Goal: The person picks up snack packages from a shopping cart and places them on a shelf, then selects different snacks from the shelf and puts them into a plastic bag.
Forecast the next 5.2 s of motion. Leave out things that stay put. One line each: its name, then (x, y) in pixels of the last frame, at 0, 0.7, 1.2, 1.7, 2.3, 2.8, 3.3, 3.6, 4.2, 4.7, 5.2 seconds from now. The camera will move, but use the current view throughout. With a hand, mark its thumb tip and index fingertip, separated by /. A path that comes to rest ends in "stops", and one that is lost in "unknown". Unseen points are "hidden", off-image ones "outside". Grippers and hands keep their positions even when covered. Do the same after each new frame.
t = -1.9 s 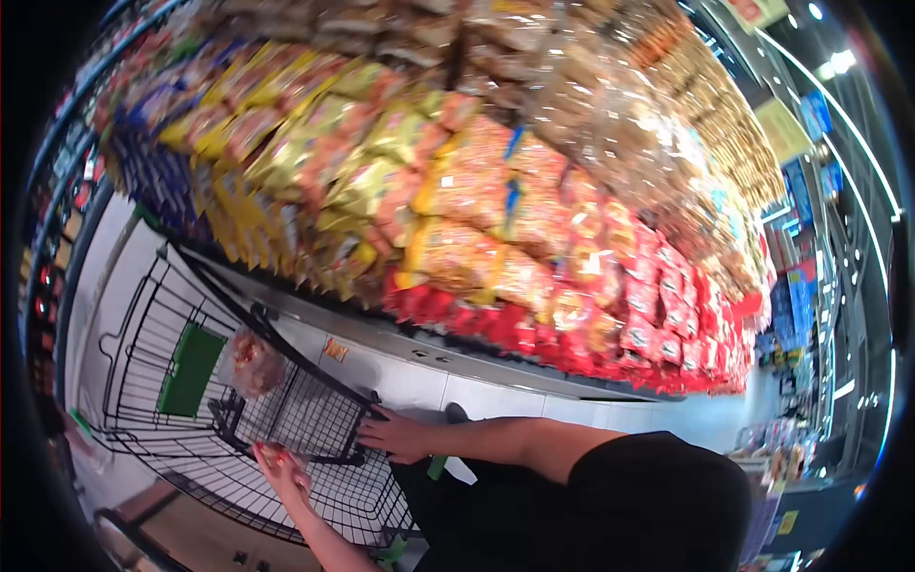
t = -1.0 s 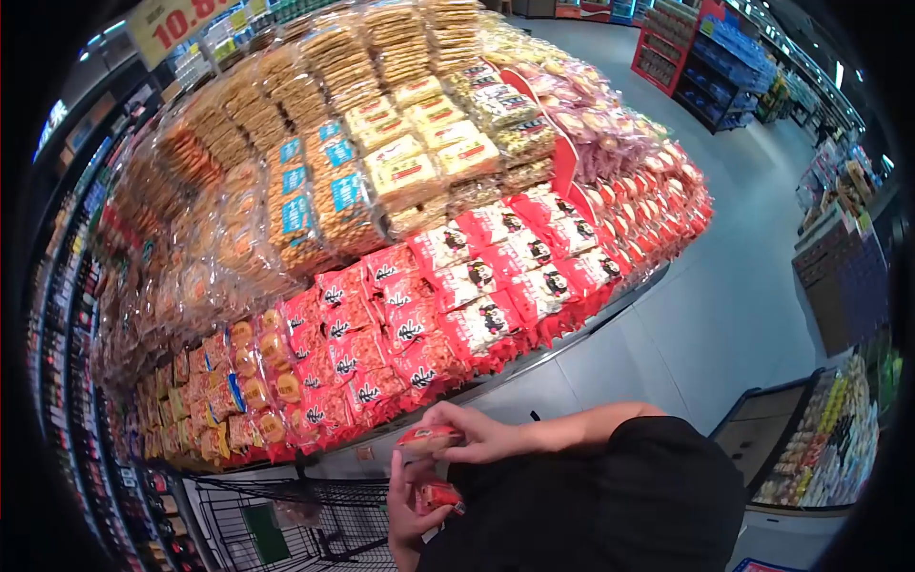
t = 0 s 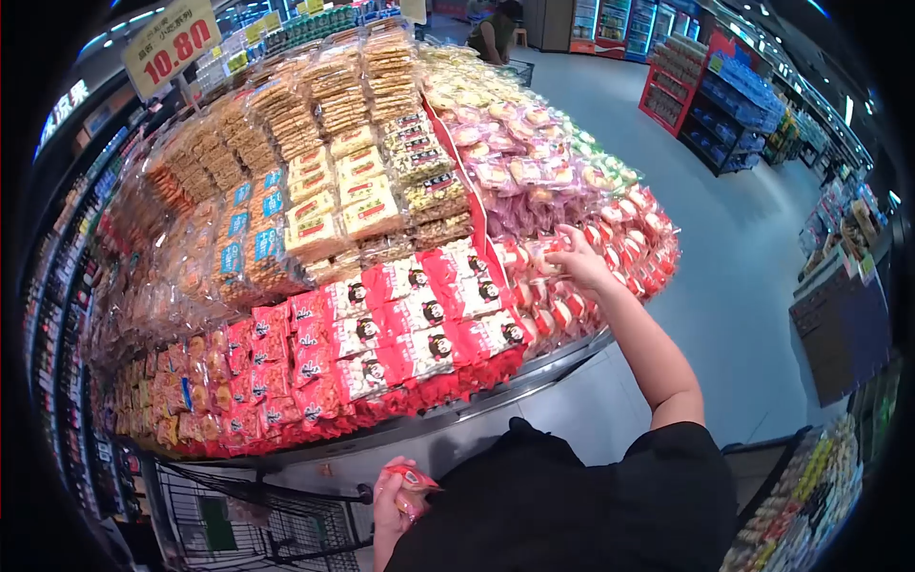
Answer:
white pastry in red wrapper: (549, 257) (532, 247) (529, 253) stops
white pastry in red wrapper: (412, 478) (555, 383) (575, 362) (567, 366) (580, 304) (599, 265) (593, 262) (584, 265) (557, 250) (553, 250) (547, 240)
golden round cake in pink wrapper: (409, 503) (560, 406) (569, 381) (560, 390) (584, 331) (601, 300) (601, 305) (609, 311) (588, 321) (592, 331) (592, 336)
left hand: (396, 474)/(400, 457) (552, 377)/(549, 363) (566, 348)/(570, 341) (561, 358)/(566, 348) (574, 297)/(569, 287) (589, 267)/(585, 254) (590, 275)/(577, 259) (603, 282)/(582, 264) (578, 293)/(575, 277) (577, 306)/(581, 294) (576, 310)/(581, 299)
right hand: (548, 259)/(560, 228) (550, 255)/(543, 232) (546, 265)/(542, 241) (537, 261)/(535, 239) (608, 273)/(587, 246) (617, 250)/(598, 232) (606, 268)/(612, 252) (594, 276)/(603, 254) (568, 255)/(566, 235) (572, 260)/(568, 242) (565, 248)/(556, 232)

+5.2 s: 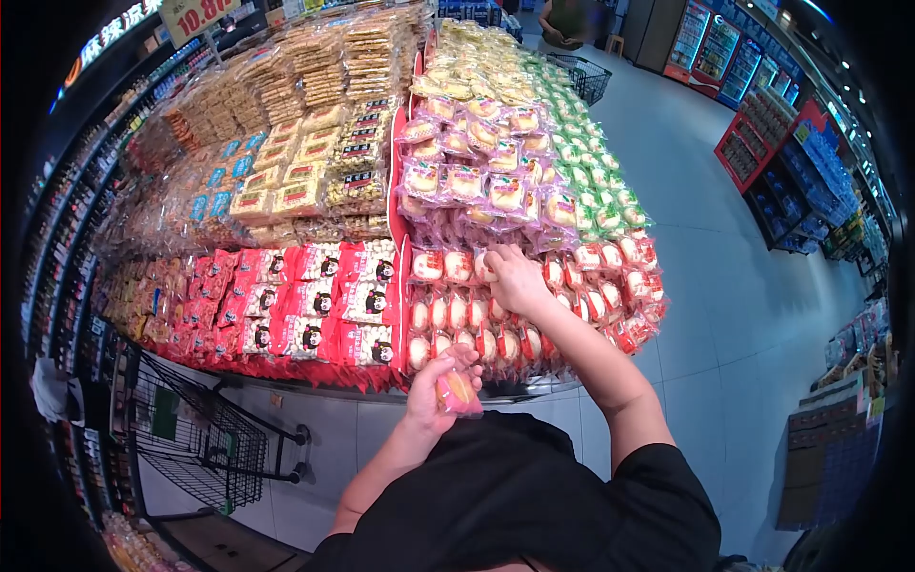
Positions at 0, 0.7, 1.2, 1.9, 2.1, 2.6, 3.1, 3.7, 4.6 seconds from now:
golden round cake in pink wrapper: (456, 393) (487, 337) (487, 335) (488, 385) (490, 375) (426, 418) (290, 493) (225, 475) (150, 351)
left hand: (448, 359)/(464, 349) (458, 340)/(481, 324) (469, 341)/(477, 324) (484, 352)/(481, 352) (476, 354)/(477, 347) (450, 427)/(433, 404) (313, 495)/(300, 479) (225, 484)/(234, 466) (144, 352)/(143, 344)
right hand: (497, 282)/(491, 261) (501, 335)/(484, 328) (509, 320)/(484, 323) (475, 411)/(468, 380) (481, 399)/(473, 383) (435, 417)/(417, 408) (301, 501)/(271, 486) (238, 482)/(217, 470) (168, 365)/(157, 345)

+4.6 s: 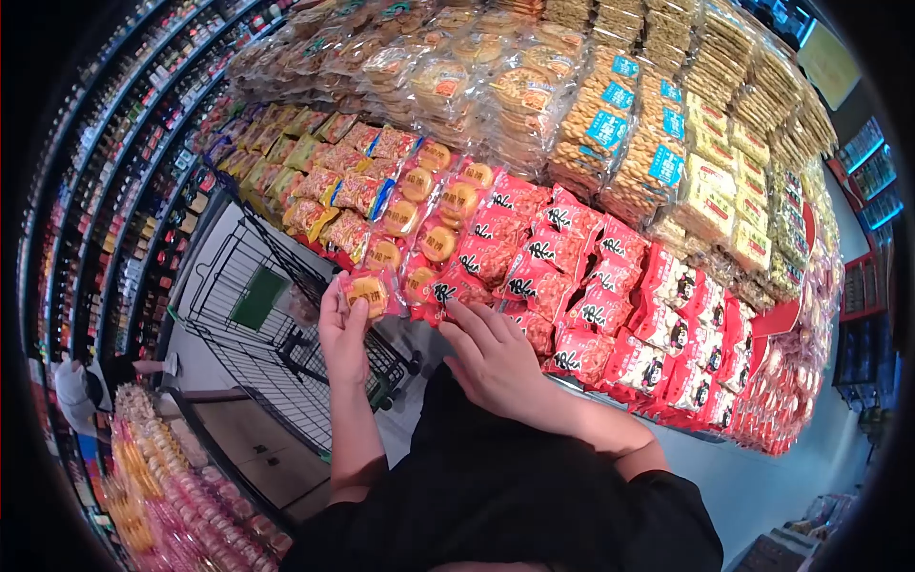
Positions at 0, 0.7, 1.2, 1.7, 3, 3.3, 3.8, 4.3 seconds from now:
golden round cake in pink wrapper: (367, 296) (404, 264) (398, 262) (381, 252) stops
left hand: (357, 297)/(345, 274) (392, 268)/(378, 229) (380, 262)/(372, 228) (361, 254)/(348, 222) (410, 287)/(408, 246) (399, 276)/(397, 250) (398, 281)/(395, 258) (345, 306)/(342, 311)
right hand: (453, 361)/(447, 325) (442, 321)/(428, 281) (434, 313)/(430, 284) (439, 322)/(432, 293) (415, 301)/(416, 259) (411, 295)/(415, 257) (403, 302)/(408, 262) (407, 384)/(401, 370)

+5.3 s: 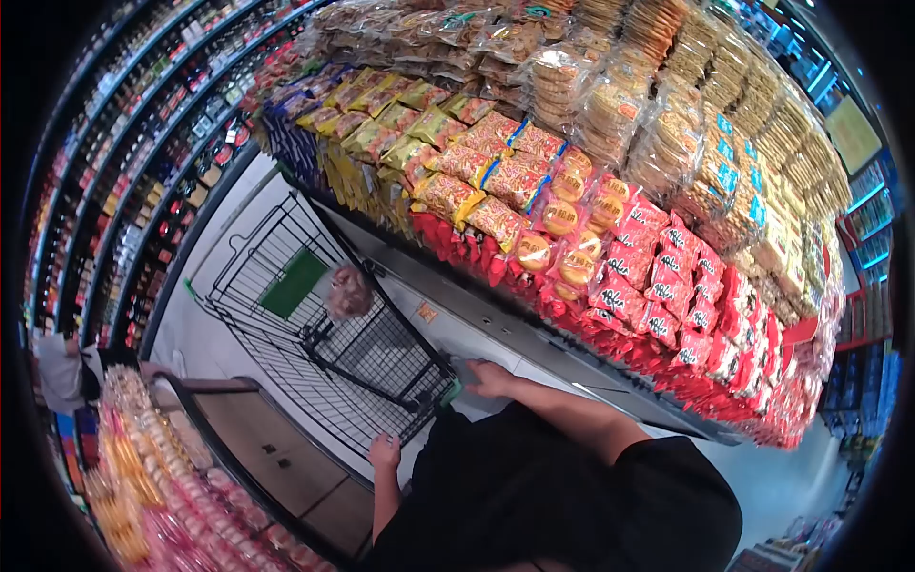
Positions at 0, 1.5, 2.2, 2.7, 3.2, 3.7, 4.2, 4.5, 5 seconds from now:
black wire shopping cart with green trim: (326, 326) (277, 283) hidden hidden hidden (258, 280) (274, 286) (282, 262) (282, 262)
orange snack packet with red edges: (426, 312) (426, 312) (426, 312) (411, 304) (389, 291) (356, 273) (366, 231) (378, 282) (479, 231)
left hand: (397, 438)/(386, 435) (359, 398)/(351, 391) unknown
right hand: (467, 389)/(464, 362) (360, 331)/(358, 318) unknown

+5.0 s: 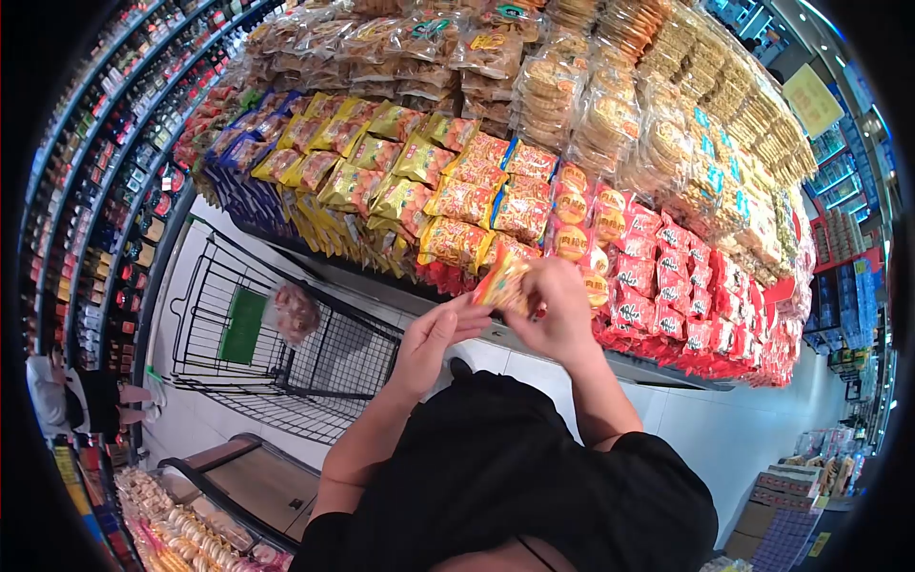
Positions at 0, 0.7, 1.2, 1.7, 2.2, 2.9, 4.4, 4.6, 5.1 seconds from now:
black wire shopping cart with green trim: (279, 340) (279, 340) (279, 340) (279, 340) (279, 340) (285, 354) (311, 394) (327, 399) (380, 418)
orange snack packet with red edges: (505, 280) (529, 237) (513, 249) stops
left hand: (449, 310)/(471, 298) (459, 344)/(472, 330) (468, 350)/(480, 335) (470, 352)/(482, 337) (432, 370)/(431, 365) (419, 425)/(402, 418) (397, 445)/(393, 449) (407, 450)/(405, 458) (464, 469)/(461, 477)
right hand: (510, 311)/(525, 290) (527, 264)/(543, 236) (510, 275)/(515, 240) (494, 292)/(509, 239) (447, 351)/(435, 329) (429, 370)/(417, 349) (569, 410)/(566, 395) (602, 403)/(600, 389) (608, 407)/(603, 393)

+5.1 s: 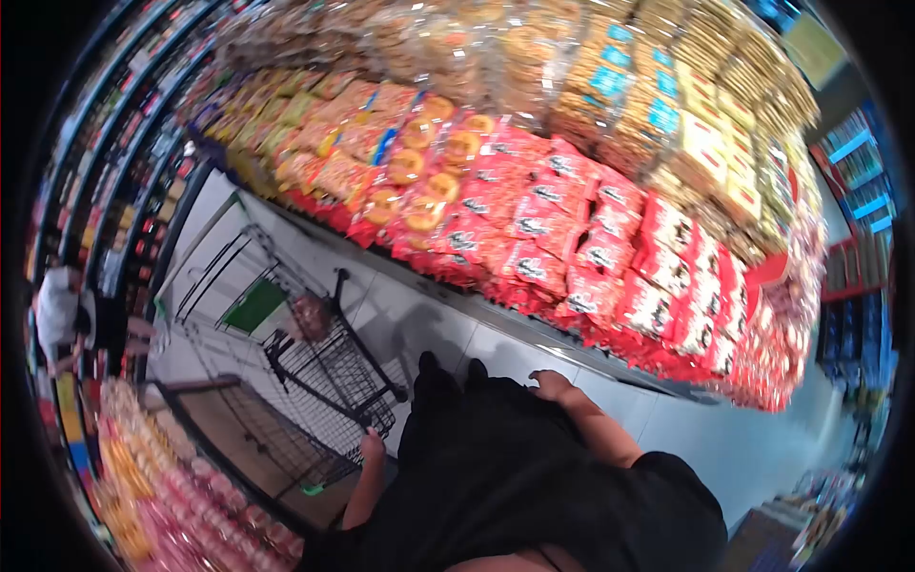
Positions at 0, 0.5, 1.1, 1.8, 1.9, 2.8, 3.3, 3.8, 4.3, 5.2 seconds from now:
black wire shopping cart with green trim: (286, 346) (295, 374) (304, 358) stops
clear plastic bag of wrapped pastries: (310, 316) (310, 316) (310, 316) (343, 339) (340, 339) (281, 359) (577, 319) (774, 443) (759, 466) (738, 435)
left hand: (369, 423)/(369, 432) (371, 378)/(364, 373) (325, 349)/(337, 347) (341, 358)/(338, 355) (341, 358)/(340, 358) (223, 381)/(227, 370) (338, 329)/(337, 325) (582, 380)/(576, 385) (729, 439)/(717, 440) (744, 403)/(738, 405)
right hand: (528, 391)/(529, 375) (523, 365)/(526, 351) (516, 379)/(523, 369) (523, 405)/(528, 401) (529, 408)/(534, 405) (516, 374)/(517, 362) (492, 342)/(476, 342) (560, 347)/(531, 349) (702, 422)/(674, 429) (766, 422)/(769, 413)

